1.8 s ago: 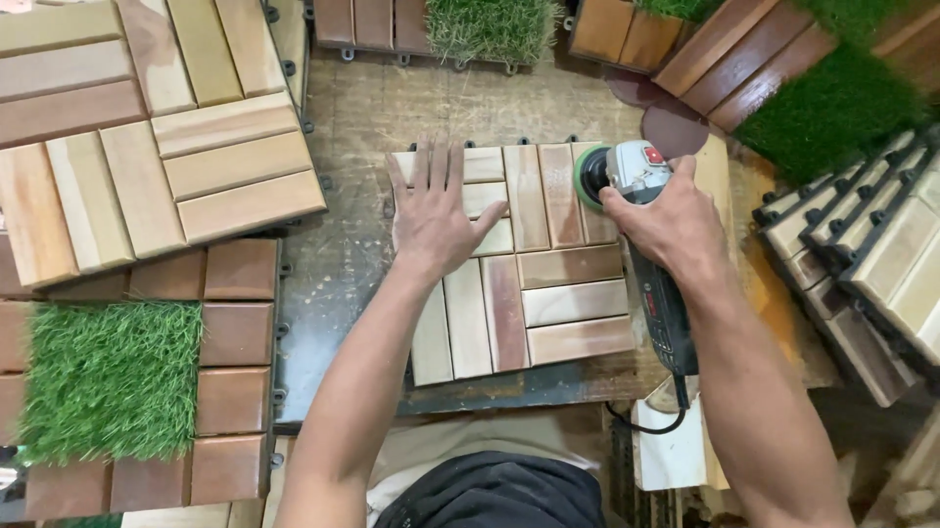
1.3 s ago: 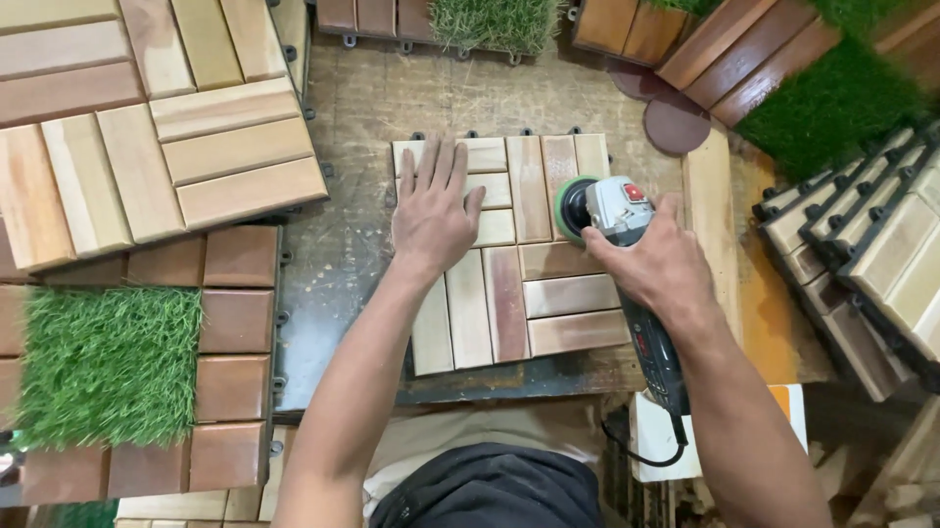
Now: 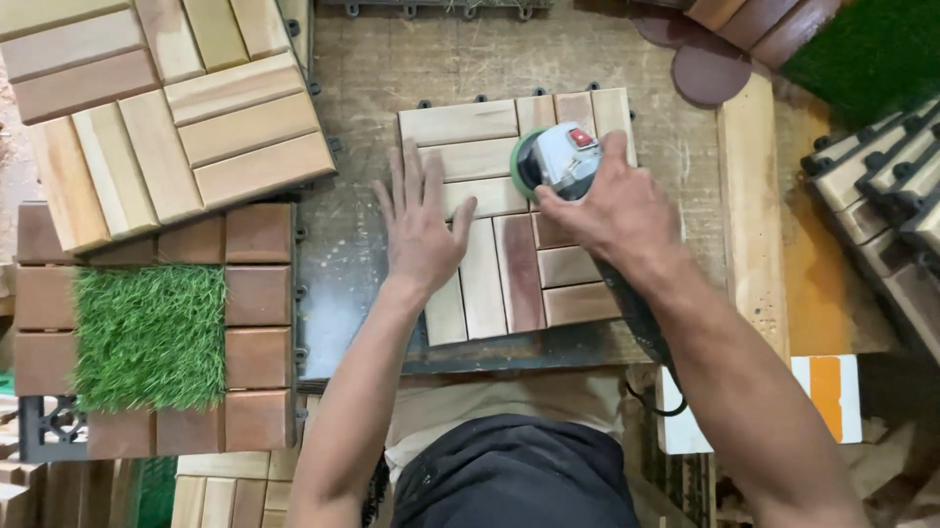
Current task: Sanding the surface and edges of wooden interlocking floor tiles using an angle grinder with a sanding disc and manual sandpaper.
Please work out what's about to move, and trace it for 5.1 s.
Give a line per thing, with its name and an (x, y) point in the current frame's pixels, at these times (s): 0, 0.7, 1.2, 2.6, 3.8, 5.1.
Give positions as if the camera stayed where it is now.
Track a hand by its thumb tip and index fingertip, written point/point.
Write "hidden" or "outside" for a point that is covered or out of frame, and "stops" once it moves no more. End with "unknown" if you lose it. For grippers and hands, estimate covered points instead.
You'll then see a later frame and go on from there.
angle grinder with sanding disc: (599, 235) (671, 300) (593, 302) (683, 365) (703, 379) (672, 262)
left hand: (477, 199)/(437, 156) (478, 191)/(440, 139) (453, 175)/(440, 136) (464, 191)/(434, 137) (474, 207)/(433, 140) (537, 378)/(523, 320)
right hand: (538, 194)/(606, 154) (615, 249)/(688, 213) (533, 274)/(594, 224) (634, 323)/(710, 297) (654, 337)/(723, 307) (624, 212)/(704, 172)

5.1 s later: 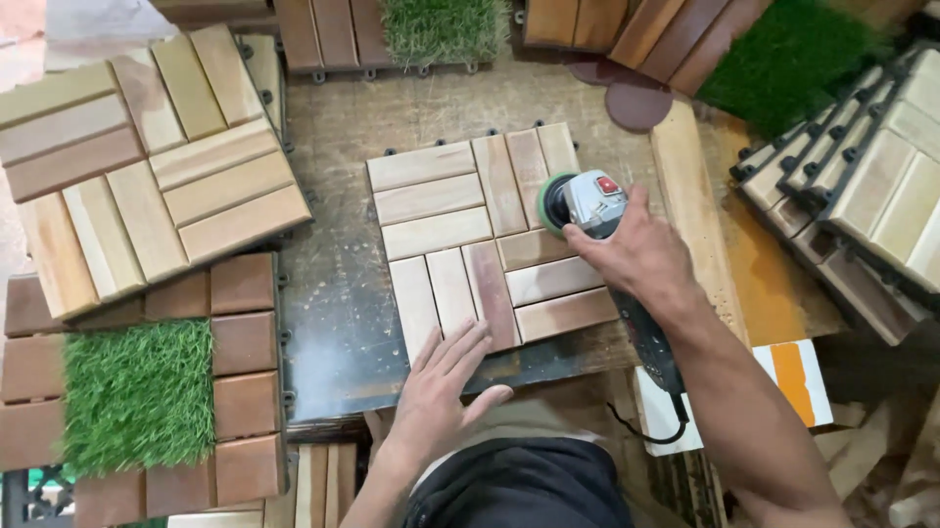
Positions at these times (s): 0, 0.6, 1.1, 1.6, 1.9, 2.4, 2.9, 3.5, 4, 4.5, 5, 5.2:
angle grinder with sanding disc: (620, 268) (687, 264) (646, 286) (639, 281) (645, 289) (633, 234) (633, 214) (648, 221) stops
left hand: (511, 390)/(492, 337) (486, 350)/(450, 268) (480, 349)/(445, 269) (482, 349)/(445, 269) (480, 350)/(445, 268) (487, 248)/(436, 203) (484, 245)/(435, 200) (478, 246)/(431, 193) (477, 245)/(430, 193) (481, 243)/(439, 194) (450, 195)/(432, 158) (451, 195)/(429, 157)
right hand: (570, 228)/(636, 187) (731, 199)/(686, 210) (700, 263)/(635, 246) (694, 232)/(617, 229) (678, 245)/(606, 248) (675, 193)/(589, 200) (675, 197)/(591, 202) (654, 307)/(682, 286) (557, 330)/(590, 271) (482, 253)/(523, 196) (453, 220)/(483, 168) (474, 237)/(518, 183)

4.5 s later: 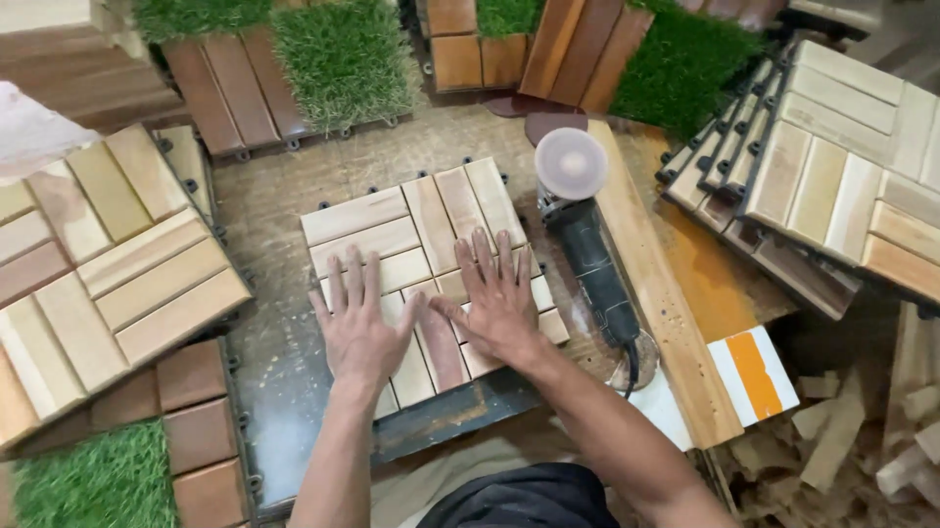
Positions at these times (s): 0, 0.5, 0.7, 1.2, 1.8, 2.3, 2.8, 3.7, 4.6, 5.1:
worn piece of sandpaper: (636, 362) (636, 362) (636, 362) (636, 362) (636, 362) (636, 362) (636, 362) (636, 362) (636, 362) (683, 381)
left hand: (424, 296)/(376, 255) (387, 254)/(365, 220) (388, 253)/(362, 220) (390, 251)/(361, 218) (391, 252)/(361, 220) (386, 256)/(369, 219) (445, 375)/(425, 327) (470, 411)/(426, 348) (466, 402)/(427, 351) (467, 399)/(424, 349)
right hand: (426, 306)/(459, 243) (394, 278)/(416, 221) (418, 290)/(452, 231) (460, 326)/(488, 269) (421, 244)/(452, 198) (385, 263)/(398, 215) (444, 386)/(439, 333) (649, 406)/(638, 340) (667, 416)/(666, 406) (705, 385)/(703, 365)

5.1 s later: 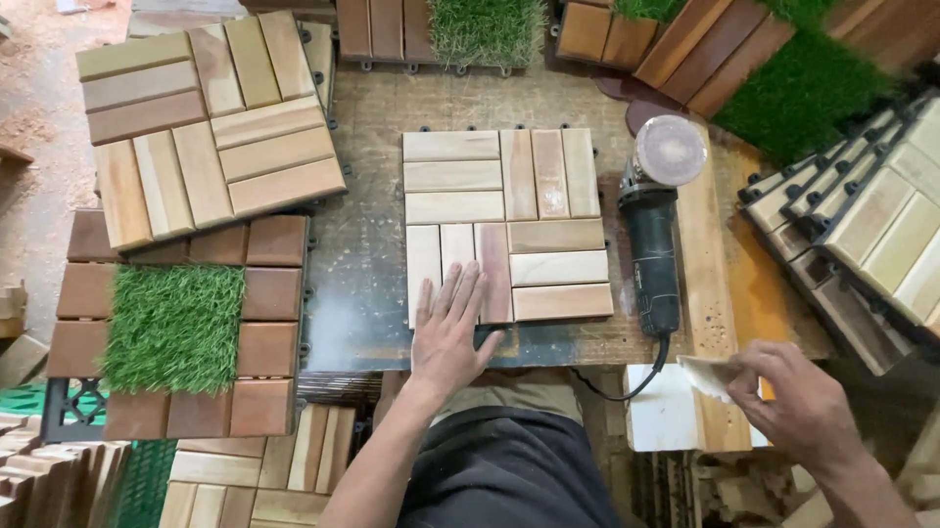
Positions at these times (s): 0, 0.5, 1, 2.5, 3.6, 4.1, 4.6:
worn piece of sandpaper: (709, 377) (508, 311) (534, 270) (530, 250) (518, 188) (522, 280) (534, 246)
left hand: (506, 332)/(484, 273) (514, 302)/(504, 314) (472, 265)/(450, 231) (476, 194)/(433, 157) stops
right hand: (732, 382)/(737, 362) (533, 322)/(524, 290) (532, 251)/(533, 232) (519, 234)/(524, 222) (502, 167)/(510, 160) (507, 263)/(515, 250) (520, 223)/(527, 213)

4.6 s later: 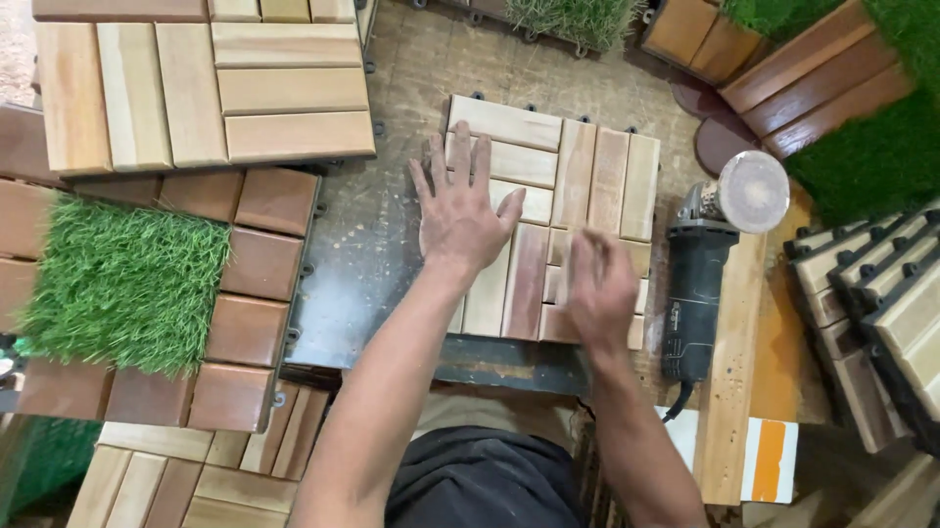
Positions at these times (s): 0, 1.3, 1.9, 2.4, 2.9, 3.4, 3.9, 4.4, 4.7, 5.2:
worn piece of sandpaper: (573, 264) (541, 342) (571, 149) (569, 172) (560, 260) (551, 346) (567, 139) (551, 266) (543, 339) (558, 230)
right hand: (574, 241)/(581, 231) (539, 334)/(549, 308) (579, 124)/(584, 124) (560, 162)/(567, 169) (555, 248)/(564, 262) (552, 321)/(550, 329) (573, 118)/(583, 137) (559, 244)/(568, 260) (546, 315)/(557, 320) (574, 202)/(579, 221)

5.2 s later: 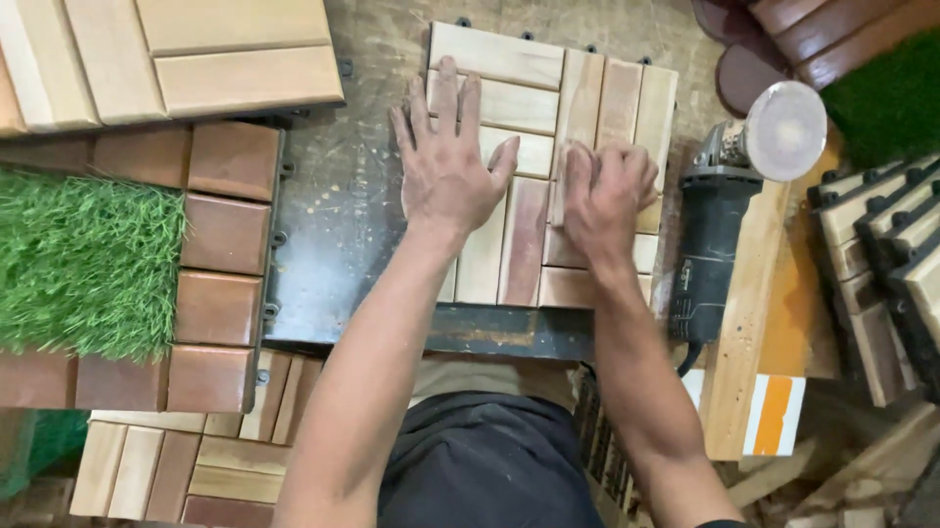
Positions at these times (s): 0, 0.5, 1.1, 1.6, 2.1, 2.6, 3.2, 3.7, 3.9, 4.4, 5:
pale wooden slatted floor tile: (549, 180) (549, 180) (549, 180) (549, 180) (549, 180) (489, 211) (516, 201) (522, 211) stops
worn piece of sandpaper: (561, 183) (560, 153) (539, 323) (551, 354) (616, 278) (506, 401) (489, 353) (526, 103) (519, 91) (534, 233) (532, 98)
left hand: (515, 140)/(472, 75) (514, 140)/(472, 76) (514, 142)/(470, 77) (514, 144)/(470, 82) (510, 275)/(473, 207) (470, 181)/(403, 127) (501, 101)/(520, 77) (464, 123)/(447, 79) stops
right hand: (579, 151)/(584, 173) (568, 131)/(572, 153) (545, 303)/(553, 310) (558, 332)/(564, 345) (631, 258)/(634, 273) (507, 379)/(519, 381) (485, 322)/(492, 336) (527, 67)/(544, 87) (514, 58)/(534, 71) (547, 198)/(552, 220) (536, 72)/(542, 91)

